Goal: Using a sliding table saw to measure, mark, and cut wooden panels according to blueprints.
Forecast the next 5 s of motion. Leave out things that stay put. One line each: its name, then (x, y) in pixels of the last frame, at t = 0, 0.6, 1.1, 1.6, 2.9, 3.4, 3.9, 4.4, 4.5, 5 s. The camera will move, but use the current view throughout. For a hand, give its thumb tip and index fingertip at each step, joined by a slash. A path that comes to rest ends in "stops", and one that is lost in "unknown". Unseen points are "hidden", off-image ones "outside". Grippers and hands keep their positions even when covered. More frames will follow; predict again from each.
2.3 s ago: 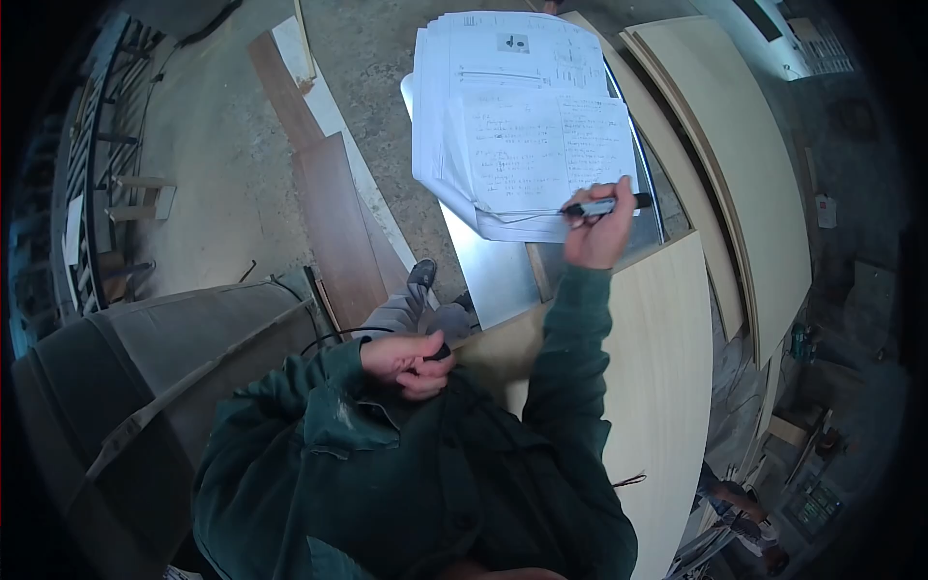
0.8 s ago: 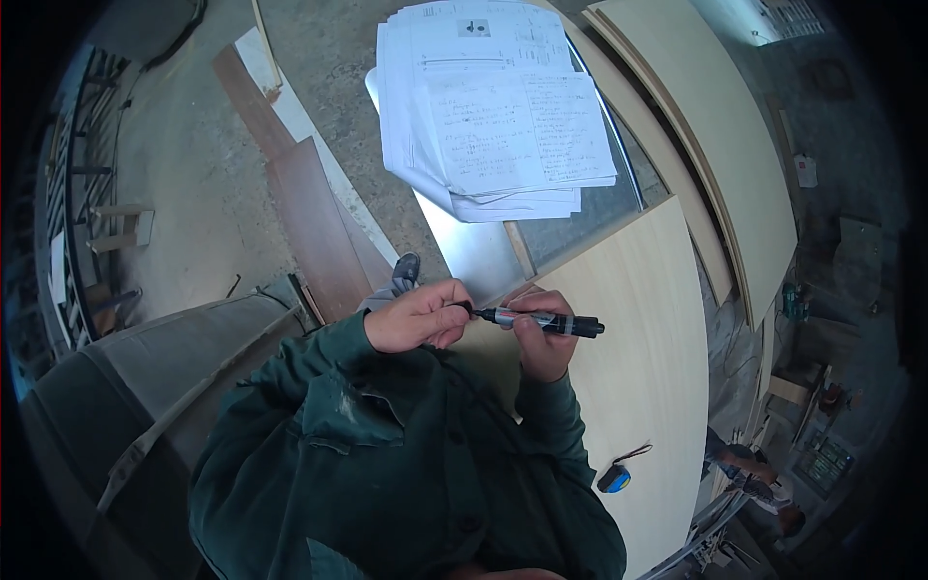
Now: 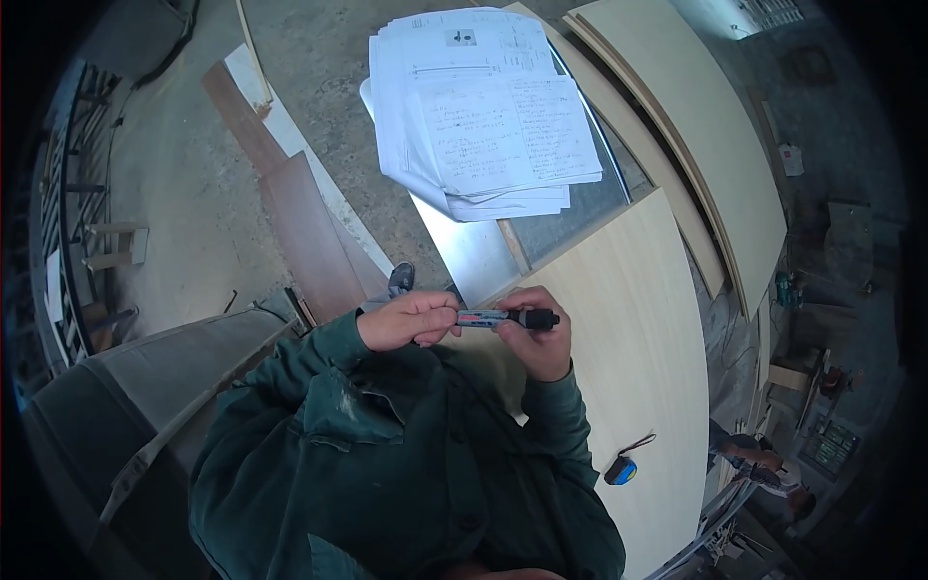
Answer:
black marker pen: (500, 318) (490, 340) (543, 480) (547, 559) (578, 497) outside hidden hidden hidden hidden
left hand: (451, 314)/(458, 331) (452, 330)/(452, 342) (515, 476)/(522, 460) (528, 550)/(512, 546) (538, 422)/(560, 418) (553, 548)/(564, 548) outside outside outside outside
right hand: (491, 328)/(501, 307) (499, 340)/(502, 332) (559, 484)/(555, 473) (559, 565)/(558, 554) (569, 509)/(581, 498) outside outside outside stops

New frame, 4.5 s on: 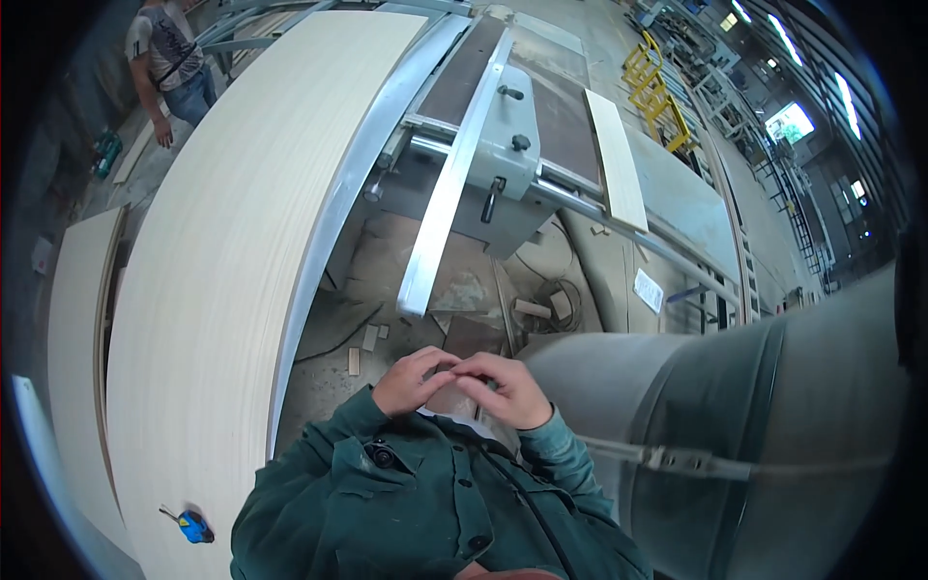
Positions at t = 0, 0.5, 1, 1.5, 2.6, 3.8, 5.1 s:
left hand: (445, 380)/(455, 363) (497, 181)/(497, 171) (493, 145)/(489, 148) (495, 128)/(495, 142) (448, 98)/(461, 88) (447, 130)/(438, 119) (444, 125)/(435, 113)
right hand: (463, 386)/(459, 373) (542, 110)/(541, 109) (500, 57)/(502, 52) (491, 53)/(495, 49) (497, 43)/(501, 50) (492, 40)/(499, 47) (487, 45)/(495, 53)

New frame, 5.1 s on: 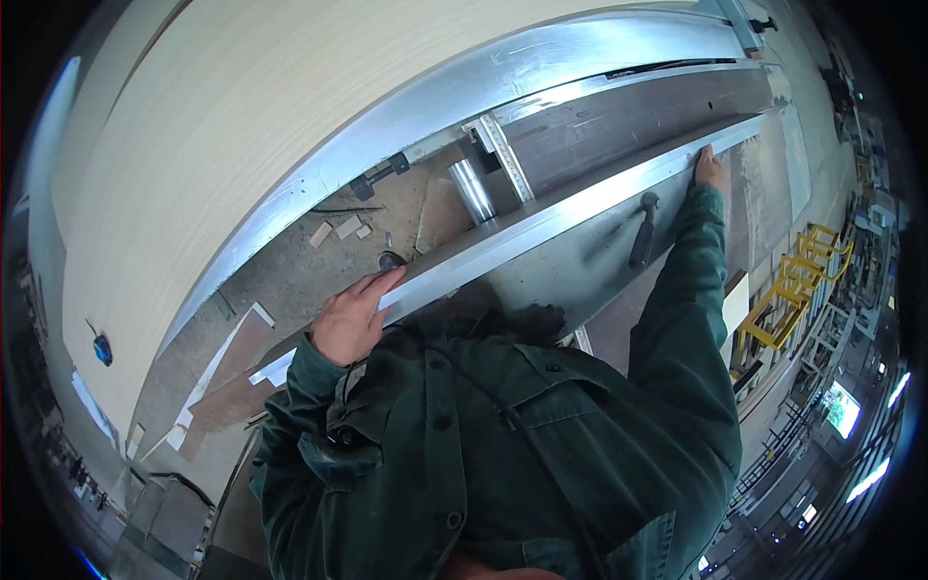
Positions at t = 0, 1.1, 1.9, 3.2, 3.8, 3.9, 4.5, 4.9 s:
aluminium rip fence with grey base: (548, 232) (551, 233) (550, 239) (550, 234) (544, 228) (546, 229) (616, 228) (621, 255)
left hand: (388, 307)/(402, 267) (444, 316)/(451, 289) (481, 320)/(475, 298) (503, 318)/(484, 314) (496, 311)/(477, 307) (495, 312)/(480, 305) (513, 315)/(503, 307) (516, 348)/(508, 330)
right hand: (708, 144)/(706, 157) (692, 166)/(711, 163) unknown

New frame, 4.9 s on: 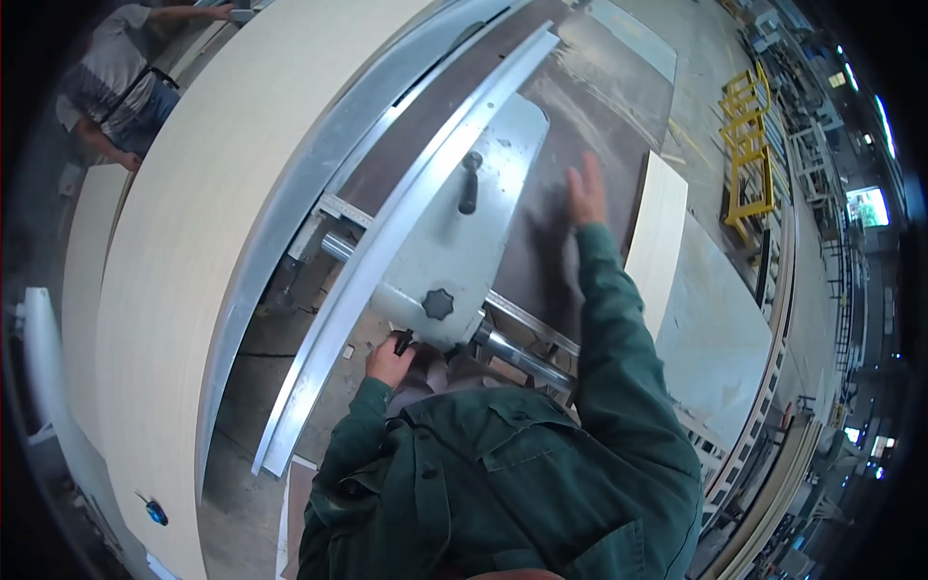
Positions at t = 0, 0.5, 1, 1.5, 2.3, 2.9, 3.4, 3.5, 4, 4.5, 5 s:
blue tape measure: (155, 512) (155, 512) (155, 512) (155, 512) (171, 568) outside outside outside outside stops
aluminium rip fence with grey base: (420, 217) (114, 371) stops
left hand: (416, 350)/(406, 340) (412, 451)/(410, 447) outside outside outside outside outside outside outside outside outside/(136, 578)
right hand: (568, 172)/(586, 155) (625, 273)/(647, 256) (244, 492)/(219, 472) (191, 571)/(178, 568) outside outside outside outside outside outside unknown

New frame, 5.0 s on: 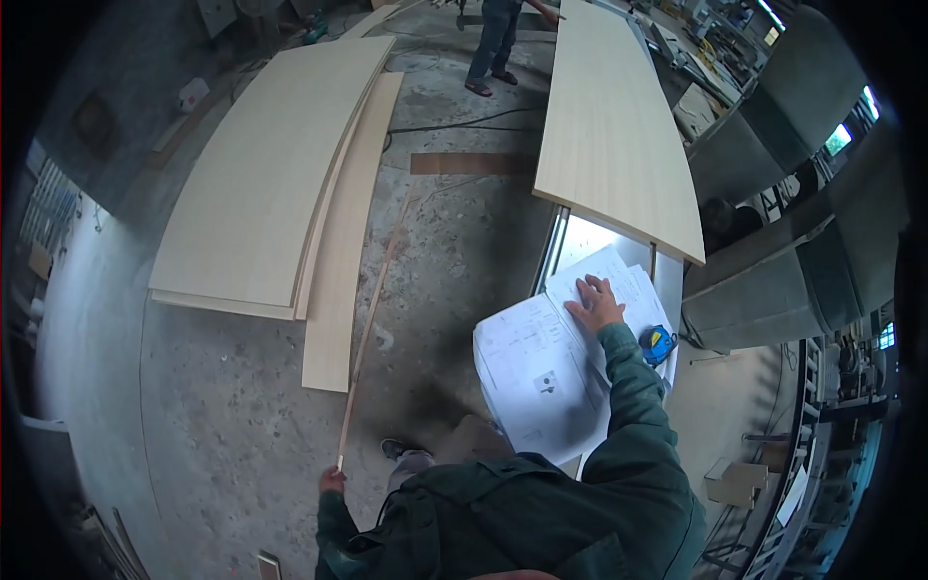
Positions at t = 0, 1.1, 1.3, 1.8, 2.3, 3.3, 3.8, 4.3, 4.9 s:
large light wooden panel: (612, 123) (612, 123) (612, 123) (604, 94) (608, 78) (620, 61) (625, 64) (630, 68) (634, 72)
left hand: (343, 468)/(341, 462) (324, 224)/(323, 228) (381, 149)/(381, 149) (517, 33)/(521, 32) (563, 16)/(555, 15) (591, 18)/(586, 17) (599, 20)/(593, 19) stops
right hand: (571, 304)/(582, 280) (563, 219)/(580, 217) (558, 149)/(579, 148) (593, 85)/(609, 89) (619, 80)/(626, 89) (604, 44)/(604, 42) (609, 53)/(613, 51) (613, 60)/(621, 59) (627, 69)/(635, 72)

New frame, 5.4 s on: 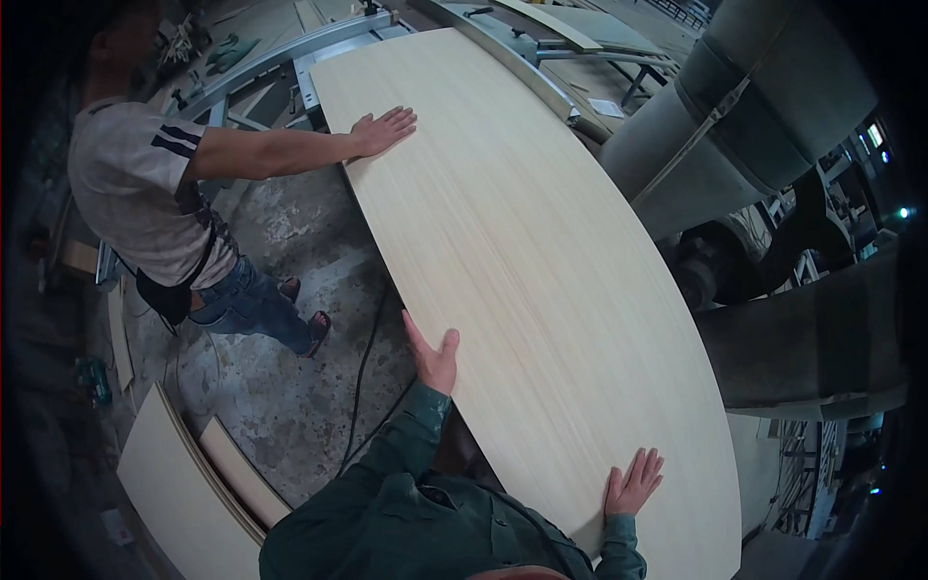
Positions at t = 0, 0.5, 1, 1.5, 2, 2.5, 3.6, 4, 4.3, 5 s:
large light wooden panel: (536, 283) (508, 237) (509, 213) (481, 192) (469, 173) (455, 162) (469, 204) (455, 175) (498, 242) (439, 197)
left hand: (451, 333)/(404, 312) (444, 308)/(399, 286) (426, 266)/(384, 249) (396, 231)/(358, 219) (374, 184)/(341, 175) (352, 138)/(325, 135) (399, 191)/(401, 177) (379, 146)/(383, 139) (398, 179)/(398, 161) (411, 278)/(414, 268)
right hand: (617, 468)/(646, 446) (707, 357)/(708, 375) (598, 414)/(626, 384) (502, 468)/(518, 435) (445, 418)/(473, 375) (406, 337)/(429, 288) (496, 492)/(550, 469) (456, 433)/(514, 407) (458, 403)/(515, 375) (497, 442)/(532, 414)

